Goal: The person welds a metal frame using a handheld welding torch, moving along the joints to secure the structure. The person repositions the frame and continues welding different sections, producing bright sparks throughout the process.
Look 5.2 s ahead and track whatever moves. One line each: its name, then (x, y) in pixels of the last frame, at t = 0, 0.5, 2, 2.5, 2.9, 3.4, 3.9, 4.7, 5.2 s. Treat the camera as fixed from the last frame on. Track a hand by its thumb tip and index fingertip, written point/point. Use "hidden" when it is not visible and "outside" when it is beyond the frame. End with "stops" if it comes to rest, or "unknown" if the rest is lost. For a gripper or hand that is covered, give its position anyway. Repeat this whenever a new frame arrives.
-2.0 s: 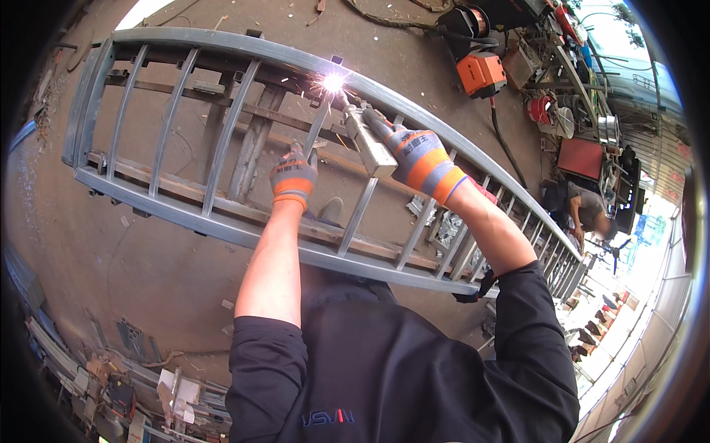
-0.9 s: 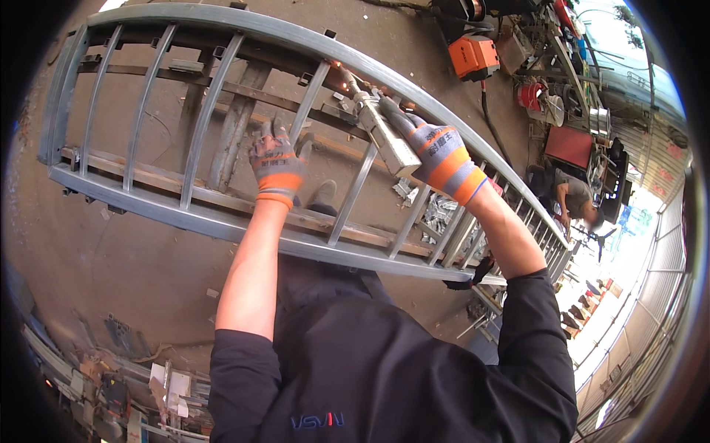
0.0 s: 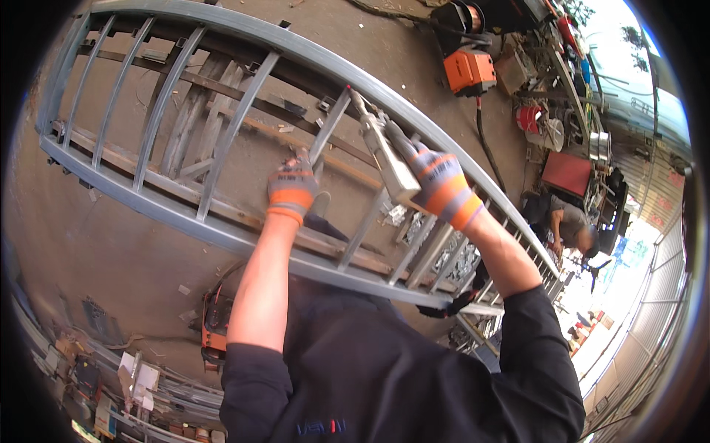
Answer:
silver handheld welding torch: (387, 156) (410, 163) (416, 192) (437, 204) (431, 196) (435, 198) (440, 201) (459, 223) (479, 246)
left hand: (309, 178)/(298, 150) (323, 188)/(315, 165) (363, 213)/(352, 183) (363, 200)/(352, 180) (359, 197)/(351, 181) (360, 205)/(350, 179) (358, 212)/(345, 181) (371, 207)/(362, 177) (436, 252)/(438, 226)
right hand: (406, 181)/(391, 125) (413, 188)/(411, 158) (433, 207)/(422, 169) (451, 218)/(442, 182) (446, 216)/(443, 182) (446, 218)/(445, 174) (454, 219)/(447, 175) (472, 238)/(467, 198) (488, 258)/(486, 229)

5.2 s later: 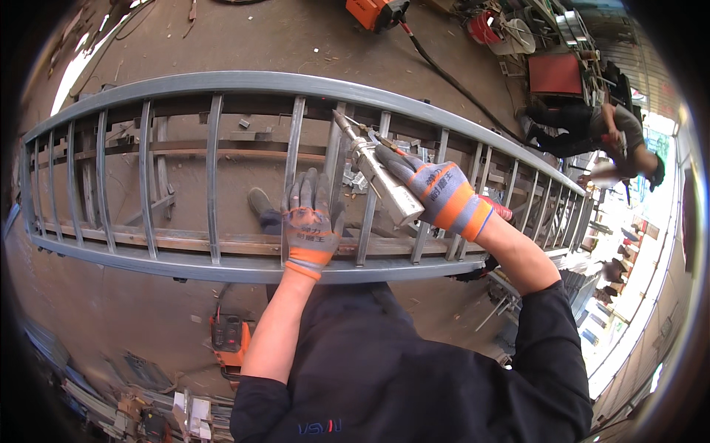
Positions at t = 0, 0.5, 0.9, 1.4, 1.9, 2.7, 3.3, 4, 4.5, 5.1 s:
silver handheld welding torch: (385, 182) (426, 199) (523, 293) (469, 285) (369, 265) (345, 250) (342, 247) (342, 248) (345, 248) (343, 240)
black and red sleeved torch cable: (479, 272) (479, 272) (479, 272) (458, 384) (423, 368) (440, 360) (450, 359) (454, 358) stops
left hand: (341, 210)/(320, 177) (375, 228)/(374, 199) (336, 276)/(338, 240) (315, 380)/(336, 365) (318, 373)/(322, 352) (365, 369)/(366, 354) (369, 371)/(370, 356) (373, 372)/(371, 357) (372, 371)/(370, 357) (366, 373)/(368, 361)
right hand: (416, 195)/(378, 154) (448, 215)/(430, 171) (492, 330)/(507, 295) unknown

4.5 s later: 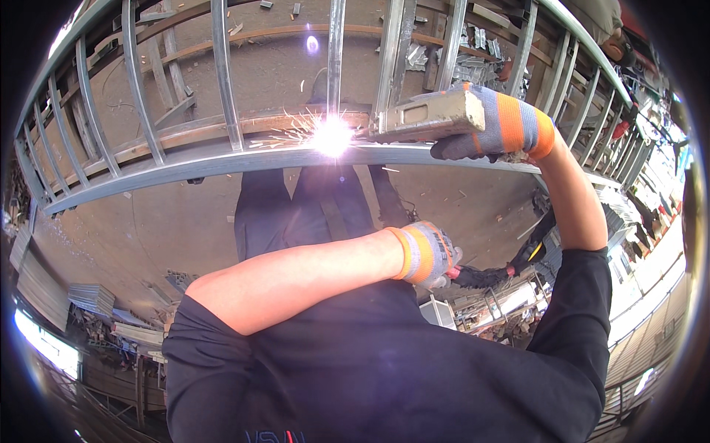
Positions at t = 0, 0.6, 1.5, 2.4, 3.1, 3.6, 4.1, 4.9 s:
silver handheld welding torch: (428, 115) (428, 103) (303, 105) (308, 106) (234, 114) (186, 132) (182, 124) (187, 119)
black and red sleeved torch cable: (510, 270) (507, 274) (500, 262) (502, 263) (482, 281) (453, 308) (470, 295) (486, 290)
left hand: (441, 281)/(438, 262) (435, 284)/(435, 266) (414, 284)/(414, 271) (414, 285)/(416, 272) (360, 300)/(371, 290) (290, 325)/(305, 309) (296, 317)/(311, 301) (300, 310)/(321, 301)
right hand: (445, 155)/(430, 135) (448, 146)/(426, 119) (318, 146)/(313, 116) (327, 146)/(311, 123) (259, 155)/(245, 126) (185, 178)/(201, 149) (196, 159)/(186, 143) (200, 151)/(178, 132)

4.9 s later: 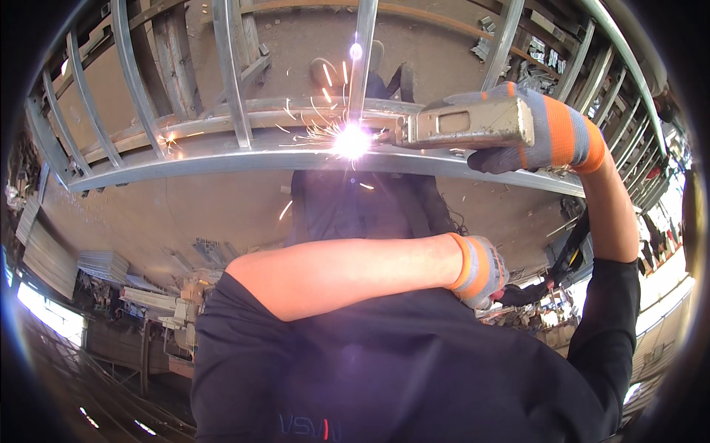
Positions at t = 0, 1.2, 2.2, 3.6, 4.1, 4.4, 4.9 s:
silver handheld welding torch: (464, 124) (320, 123) (305, 114) (335, 104) (164, 136) (169, 131) (155, 130)
black and red sleeved torch cable: (549, 285) (470, 327) (484, 307) (470, 323) (379, 334) (360, 351) hidden
left hand: (483, 303)/(488, 293) (395, 316)/(403, 301) (402, 309)/(411, 295) (391, 313)/(403, 304) (309, 315)/(319, 297) (289, 325)/(305, 307) (327, 264)/(340, 243)
right hand: (481, 168)/(440, 130) (331, 178)/(329, 141) (320, 166)/(307, 129) (345, 165)/(332, 129) (170, 183)/(183, 151) (179, 179)/(183, 142) (180, 149)/(153, 140)

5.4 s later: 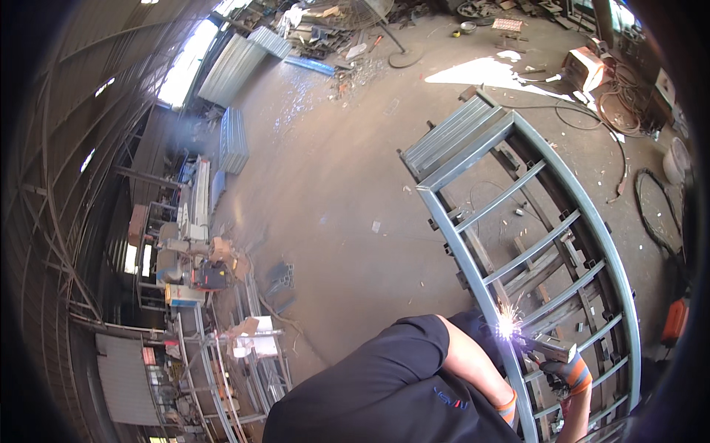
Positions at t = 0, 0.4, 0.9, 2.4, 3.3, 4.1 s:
silver handheld welding torch: (549, 348) (548, 350) (556, 346) (527, 306) stops
left hand: (498, 439)/(500, 434) (493, 441)/(496, 436) outside (433, 423)/(432, 431) (434, 424)/(432, 431) (432, 414)/(435, 419)
right hand: (544, 370)/(537, 346) (540, 375)/(538, 346) (550, 368)/(548, 343) (515, 323)/(518, 317) (519, 328)/(520, 324) (517, 325)/(521, 315)

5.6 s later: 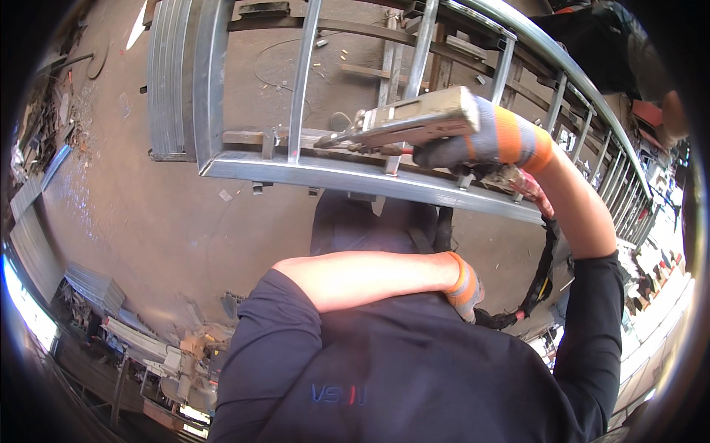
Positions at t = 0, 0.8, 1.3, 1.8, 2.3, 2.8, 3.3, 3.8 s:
silver handheld welding torch: (410, 123) (361, 131) (362, 132) (368, 130) (374, 131) (417, 132) (430, 273) (397, 278)
black and red sleeved torch cable: (520, 315) (511, 321) (511, 319) (514, 317) (514, 319) (520, 313) (459, 236) (450, 243)
left hand: (468, 321)/(463, 306) (447, 321)/(447, 309) (444, 323)/(445, 312) (445, 326)/(448, 312) (444, 325)/(446, 313) (450, 318)/(457, 304) (315, 214)/(323, 209) (361, 221)/(369, 215)
right hand: (438, 166)/(404, 138) (376, 167)/(364, 149) (375, 167)/(359, 149) (385, 171)/(367, 154) (389, 172)/(376, 154) (427, 177)/(389, 140) (432, 291)/(446, 255) (392, 308)/(402, 293)

